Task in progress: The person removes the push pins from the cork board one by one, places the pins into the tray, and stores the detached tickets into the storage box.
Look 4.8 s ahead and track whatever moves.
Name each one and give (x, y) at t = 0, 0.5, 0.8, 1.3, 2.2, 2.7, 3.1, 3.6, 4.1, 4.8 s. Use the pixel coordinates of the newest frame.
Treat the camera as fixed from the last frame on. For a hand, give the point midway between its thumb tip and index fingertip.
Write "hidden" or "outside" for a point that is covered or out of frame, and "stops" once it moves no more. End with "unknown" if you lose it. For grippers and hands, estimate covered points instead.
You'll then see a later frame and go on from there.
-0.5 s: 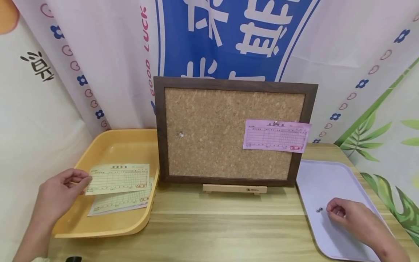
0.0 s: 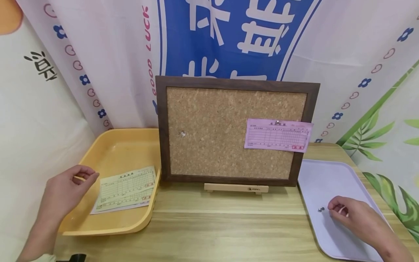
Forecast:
left hand: (91, 175) (112, 169) (137, 162) (181, 159) (239, 145) (250, 133) (248, 127) stops
right hand: (322, 210) (319, 204) (317, 194) (303, 181) (278, 148) (276, 131) (273, 126) stops

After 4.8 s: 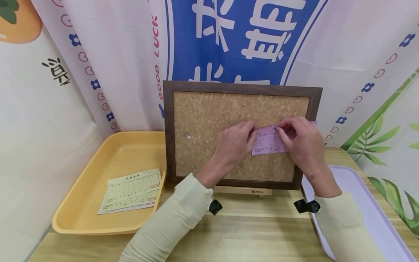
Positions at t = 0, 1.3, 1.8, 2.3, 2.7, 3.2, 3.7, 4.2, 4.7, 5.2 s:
pink paper ticket: (278, 139) (279, 143) (264, 149) (242, 155) (214, 159) (178, 155) (145, 150) (132, 167) (133, 180) (134, 184)
left hand: (250, 132) (245, 135) (228, 142) (204, 150) (176, 156) (139, 156) (105, 156) (98, 171) (100, 180) (103, 180)
right hand: (274, 127) (284, 139) (304, 156) (317, 177) (324, 186) (330, 191) (332, 196) (333, 199) (331, 204) (330, 205)

